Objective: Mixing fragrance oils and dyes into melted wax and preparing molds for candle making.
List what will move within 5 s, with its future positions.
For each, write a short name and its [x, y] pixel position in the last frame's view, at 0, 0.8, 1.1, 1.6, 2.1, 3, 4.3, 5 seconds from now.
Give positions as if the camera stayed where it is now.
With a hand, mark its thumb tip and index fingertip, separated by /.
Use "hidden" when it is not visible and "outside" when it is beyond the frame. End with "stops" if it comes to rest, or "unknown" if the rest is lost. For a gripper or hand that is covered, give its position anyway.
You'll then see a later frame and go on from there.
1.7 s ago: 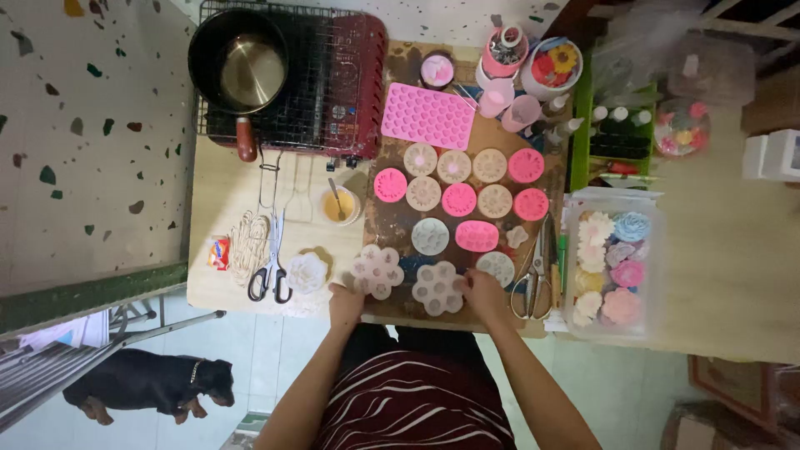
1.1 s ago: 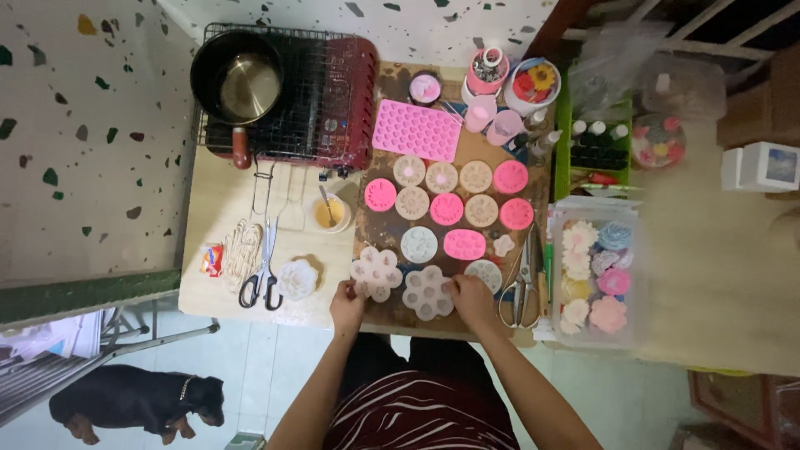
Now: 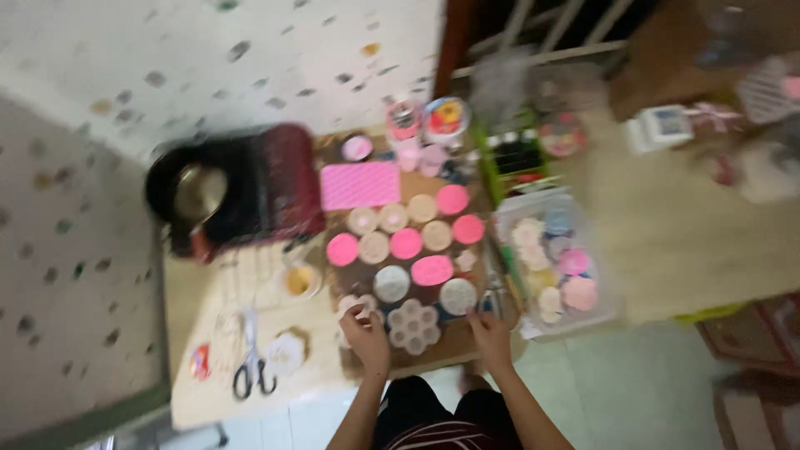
white paper tissue: hidden hidden hidden outside [776, 144] outside [369, 434] [165, 329]
translucent flower-shaped mold: [359, 319] hidden hidden hidden hidden [318, 328] stops
left hand: [373, 313]/[363, 308] outside [784, 182]/outside [766, 225]/[773, 203] [681, 263]/[669, 259] outside [330, 401]/[353, 422] [175, 321]/[186, 323]
right hand: [470, 314]/[478, 331] outside outside [751, 110]/[745, 110] [761, 166]/[760, 171] outside [396, 416]/[385, 411] [280, 302]/[287, 310]

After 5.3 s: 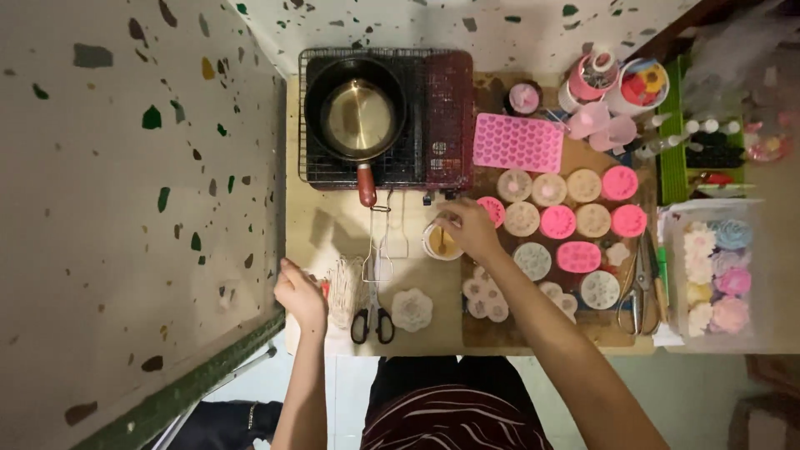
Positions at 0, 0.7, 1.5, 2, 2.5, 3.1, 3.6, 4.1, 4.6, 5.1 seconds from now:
white paper tissue: [349, 267] [305, 247] [299, 236] stops
small metal spoon: [442, 234] [445, 234] [445, 231] [446, 232] hidden hidden hidden hidden [447, 233] [455, 219]
left hand: [286, 259]/[306, 278] [305, 245]/[295, 238] [432, 296]/[421, 265] [449, 285]/[423, 243] [438, 278]/[407, 246] [429, 292]/[420, 275] [430, 293]/[422, 278] [425, 290]/[418, 274] [420, 284]/[422, 272] [427, 267]/[437, 274]
right hand: [439, 220]/[443, 207] [444, 241]/[447, 237] [449, 237]/[445, 230] [448, 244]/[449, 243] [449, 242]/[449, 237] [447, 241]/[449, 241] [448, 241]/[449, 239] [449, 240]/[451, 240] [458, 236]/[458, 209] [607, 163]/[611, 174]

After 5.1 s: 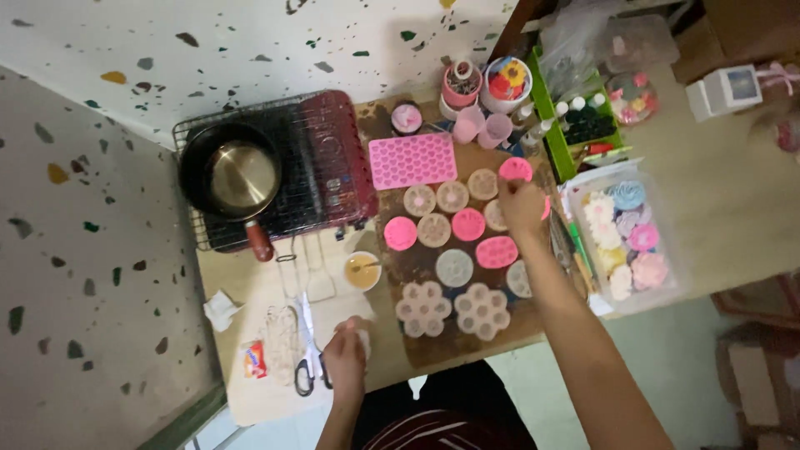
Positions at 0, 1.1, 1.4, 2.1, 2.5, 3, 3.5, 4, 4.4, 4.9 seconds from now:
small dark glass bottle: hidden [552, 262] [580, 270] [541, 253] [537, 262] [534, 283] [668, 377] outside outside outside
black bottle cap: hidden [568, 252] [552, 270] [533, 292] [523, 299] stops
silver metal scissors: [565, 256] [565, 256] [565, 256] [565, 256] [562, 264] [559, 261] outside outside outside outside
clear plastic dropper insert: hidden hidden hidden [546, 246] [533, 257] [532, 274] [683, 369] outside outside outside
left hand: [351, 324]/[364, 328] [578, 281]/[558, 243] [583, 291]/[582, 255] [539, 272]/[540, 239] [548, 280]/[538, 245] [539, 303]/[536, 272] [676, 425]/[678, 356] outside outside outside
right hand: [501, 179]/[509, 187] [571, 242]/[578, 237] [622, 304]/[623, 231] [527, 291]/[530, 285] [555, 291]/[565, 280] [553, 278]/[557, 285] outside/[790, 429] outside outside outside

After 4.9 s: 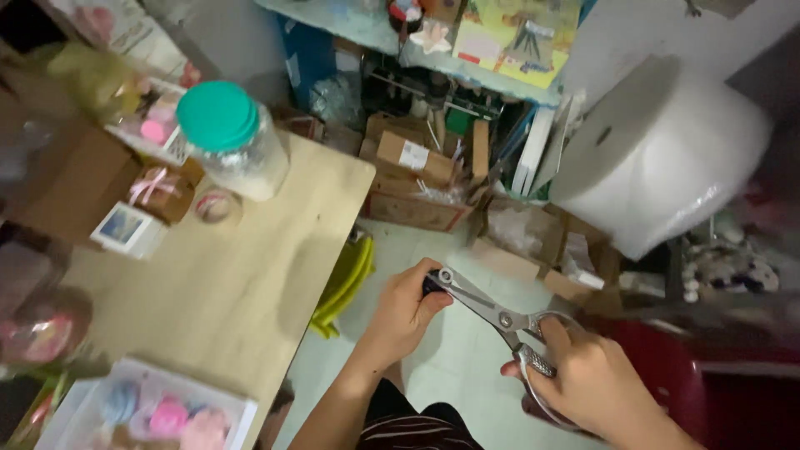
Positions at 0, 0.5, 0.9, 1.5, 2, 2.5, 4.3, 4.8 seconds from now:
small dark glass bottle: [436, 283] [485, 93] [475, 31] [464, 1] [388, 77] outside hidden hidden
silver metal scissors: [512, 325] [552, 102] [559, 70] [514, 99] [443, 149] [299, 233] [291, 253] [291, 253]
clear plastic dropper insert: [445, 276] [497, 102] [516, 57] hidden hidden hidden [428, 311] hidden
left hand: [457, 293]/[440, 277] [503, 100]/[492, 89] [487, 40]/[484, 31] [490, 7]/outside [418, 70]/[394, 80] outside/[291, 433] unknown
right hand: [523, 364]/[544, 327] [533, 171]/[538, 164] [538, 114]/[542, 112] [503, 115]/[523, 135] [441, 160]/[459, 163] [313, 243]/[315, 229] [414, 271]/[416, 269] [473, 141]/[479, 135]

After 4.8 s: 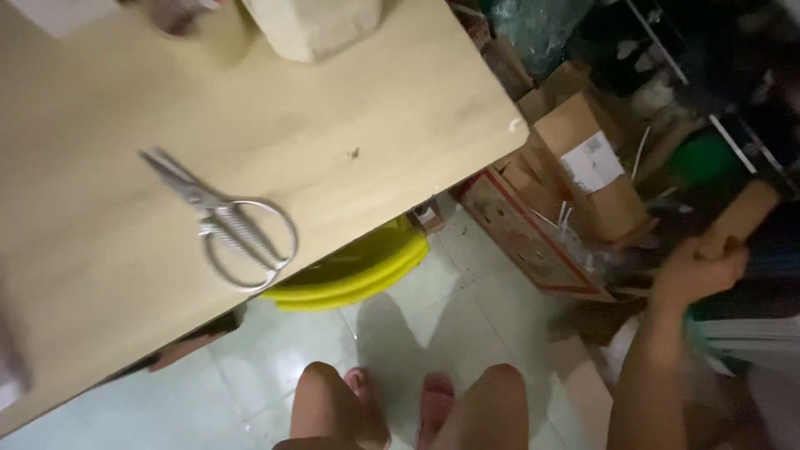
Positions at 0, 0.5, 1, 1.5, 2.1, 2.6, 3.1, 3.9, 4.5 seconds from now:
right hand: [693, 246]/[716, 244] outside unknown

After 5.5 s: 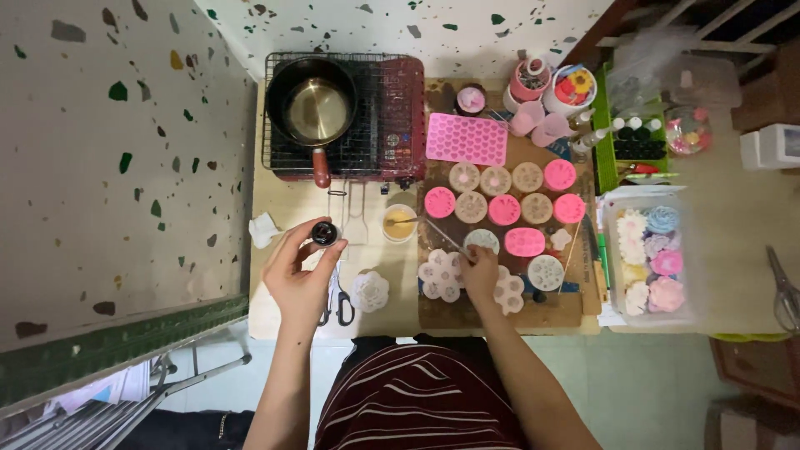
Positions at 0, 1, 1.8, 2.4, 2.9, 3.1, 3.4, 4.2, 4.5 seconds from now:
small metal spoon: [402, 221] [405, 221] [414, 252] [418, 237] [483, 148] [481, 134] stops
small dark glass bottle: [324, 234] [328, 248] [318, 239] [316, 226] [316, 205] [310, 203] [315, 204] [301, 228] [296, 231]
left hand: [341, 242]/[325, 221] [345, 255]/[327, 234] [335, 248]/[317, 228] [336, 234]/[317, 213] [336, 211]/[316, 189] [334, 207]/[313, 186] [334, 209]/[313, 189] [323, 231]/[301, 214] [318, 235]/[294, 217]
right hand: [461, 256]/[469, 249] [416, 219]/[421, 213] [437, 272]/[429, 262] [443, 256]/[439, 246] [506, 173]/[503, 172] [466, 203]/[467, 197] [416, 237]/[413, 215] [420, 220]/[416, 215] [428, 201]/[421, 196]

